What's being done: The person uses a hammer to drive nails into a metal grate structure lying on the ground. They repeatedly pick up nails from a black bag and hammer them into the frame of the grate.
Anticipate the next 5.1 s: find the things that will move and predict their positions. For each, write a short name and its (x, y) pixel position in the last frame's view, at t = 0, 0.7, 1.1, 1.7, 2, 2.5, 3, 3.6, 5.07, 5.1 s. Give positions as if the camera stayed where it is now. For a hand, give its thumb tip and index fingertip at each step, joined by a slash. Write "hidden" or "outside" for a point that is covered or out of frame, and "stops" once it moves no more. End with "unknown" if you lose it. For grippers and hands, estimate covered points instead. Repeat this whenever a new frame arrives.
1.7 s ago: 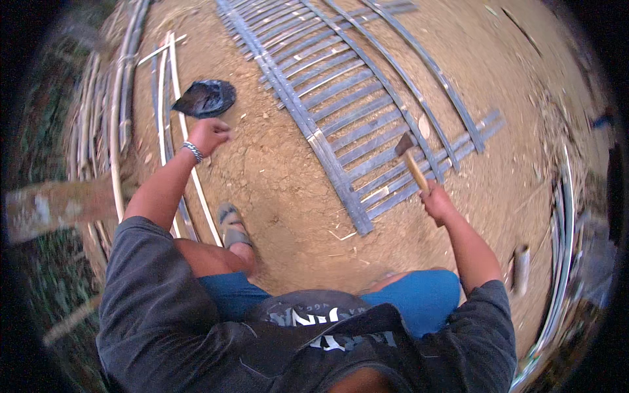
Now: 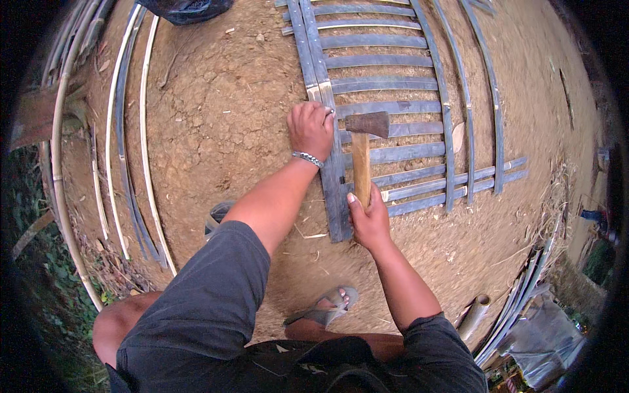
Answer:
wooden-handled hatchet hammer: (362, 155) (366, 137) (354, 142) (355, 141) (356, 141) (390, 164) (360, 139) (354, 138) (376, 127) (381, 132)
left hand: (332, 116)/(328, 112) (333, 119)/(330, 115) (333, 119)/(328, 116) (334, 119)/(329, 116) (334, 119)/(329, 116) (327, 121)/(312, 110) (324, 119)/(316, 112) (320, 120)/(311, 110) stops
right hand: (351, 197)/(360, 183) (361, 173)/(371, 151) (358, 179)/(367, 161) (359, 179)/(368, 159) (360, 180)/(368, 158) (379, 198)/(391, 184) (355, 179)/(369, 158) (353, 176)/(364, 154) (362, 169)/(378, 148) (364, 166)/(381, 145)

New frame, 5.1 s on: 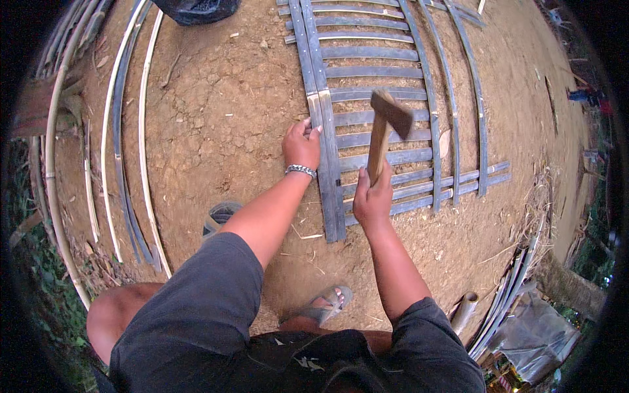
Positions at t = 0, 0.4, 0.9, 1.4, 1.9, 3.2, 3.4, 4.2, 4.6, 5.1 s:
wooden-handled hatchet hammer: (379, 140) (396, 179) (415, 251) (417, 266) (404, 275) (405, 272) (404, 265) (368, 231) (362, 178) (360, 166)
small metal nail: hidden hidden hidden hidden hidden (285, 10) (323, 72) (335, 141) stops
left hand: (318, 127)/(309, 119) (326, 132)/(318, 122) (215, 86)/(214, 63) (218, 2)/(215, 1) (214, 17)/(212, 15) (284, 15)/(279, 17) (319, 78)/(316, 75) (331, 141)/(328, 140) (334, 146)/(333, 142) (334, 146)/(332, 143)
right hand: (363, 171)/(379, 152) (398, 215)/(406, 195) (409, 273)/(417, 263) (413, 285)/(422, 281) (392, 288)/(398, 291) (394, 287)/(401, 284) (395, 285)/(401, 281) (359, 262)/(366, 246) (361, 210)/(369, 189) (367, 198)/(373, 179)

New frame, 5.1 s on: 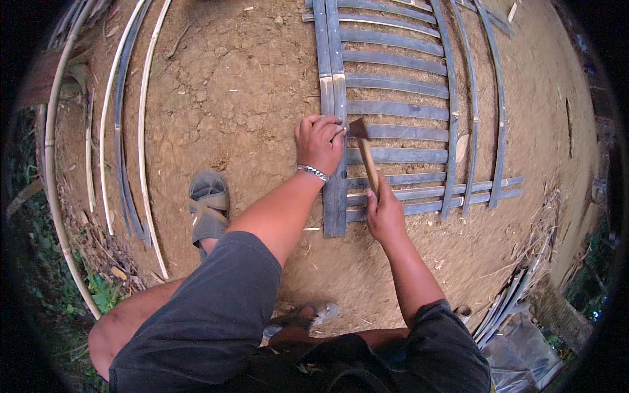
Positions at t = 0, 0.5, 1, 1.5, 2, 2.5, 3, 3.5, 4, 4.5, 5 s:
wooden-handled hatchet hammer: (367, 156) (381, 152) (369, 155) (403, 166) (376, 157) (388, 160) (368, 157) (414, 176) (376, 158) (417, 252) (393, 271)
left hand: (340, 132)/(339, 128) (340, 132)/(340, 129) (341, 133)/(340, 129) (336, 151)/(314, 129) stops
right hand: (371, 192)/(379, 172) (375, 192)/(386, 167) (372, 192)/(379, 168) (389, 202)/(401, 183) (373, 192)/(384, 166) (375, 187)/(384, 163) (369, 191)/(377, 168) (374, 187)/(384, 164) (380, 192)/(387, 171) (409, 276)/(419, 262) (389, 280)/(389, 276)

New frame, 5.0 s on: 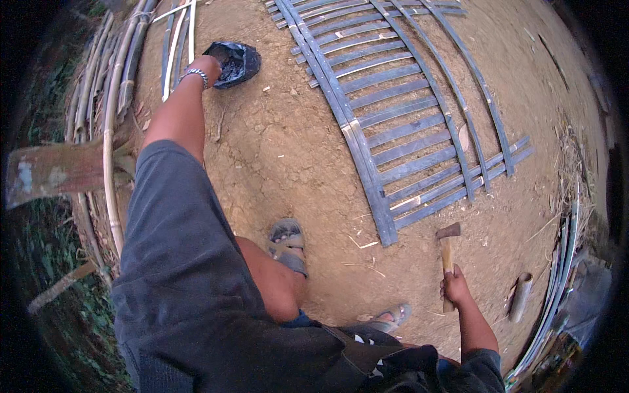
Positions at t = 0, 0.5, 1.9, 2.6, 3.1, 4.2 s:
small metal nail: hidden hidden (297, 103) (362, 177) (360, 188) (368, 181)
left hand: (220, 72)/(213, 72) (229, 75)/(230, 73) (295, 105)/(297, 105) (367, 181)/(360, 167) (362, 189)/(354, 177) (369, 182)/(363, 179)
right hand: (447, 268)/(446, 266) (439, 274)/(440, 276) (442, 270)/(443, 268) (436, 270)/(436, 266) (433, 272)/(435, 269) (431, 274)/(433, 271)

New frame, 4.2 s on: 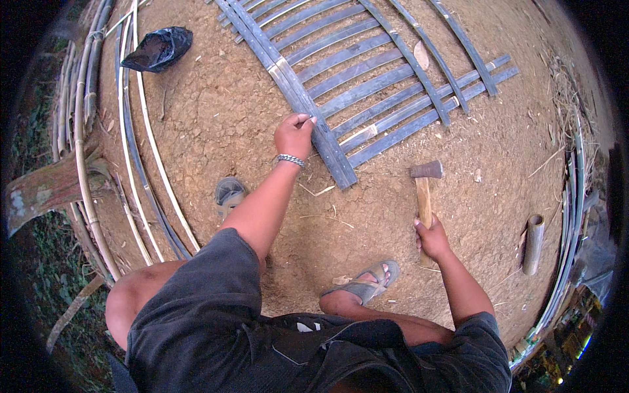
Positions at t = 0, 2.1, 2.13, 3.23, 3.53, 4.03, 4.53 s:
wooden-handled hatchet hammer: (425, 199) (355, 127) (346, 129) (359, 116) (360, 120) (372, 120) (380, 105)
left hand: (314, 121)/(308, 119) (321, 121)/(317, 120) (321, 121)/(317, 120) (367, 166)/(366, 128) (367, 162)/(364, 128) (369, 163)/(364, 128) (328, 121)/(314, 119)
right hand: (415, 222)/(418, 219) (369, 152)/(364, 130) (369, 152)/(365, 129) (372, 143)/(364, 119) (374, 145)/(367, 123) (381, 143)/(375, 123) (387, 141)/(384, 123)

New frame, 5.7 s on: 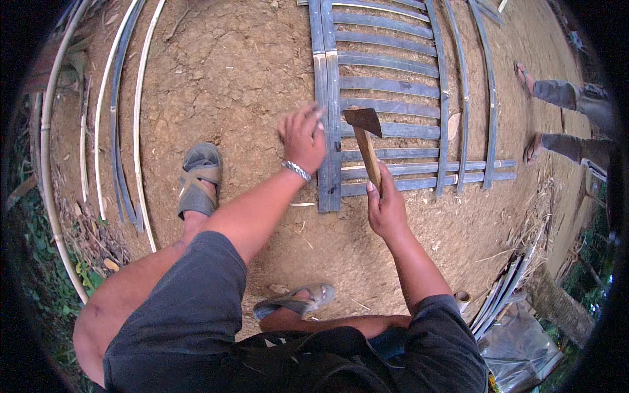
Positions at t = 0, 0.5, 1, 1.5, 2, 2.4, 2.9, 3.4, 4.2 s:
wooden-handled hatchet hammer: (367, 147) (400, 150) (366, 154) (361, 153) (426, 121) (382, 124) (455, 107) (360, 166) (379, 218)
left hand: (324, 124)/(325, 107) (329, 87)/(335, 64) unknown
right hand: (370, 185)/(377, 160) (378, 187)/(388, 160) (373, 187)/(378, 163) (366, 187)/(372, 163) (399, 170)/(410, 146) (396, 161)/(401, 142) (408, 160)/(412, 137) (367, 199)/(372, 178) (354, 242)/(369, 233)

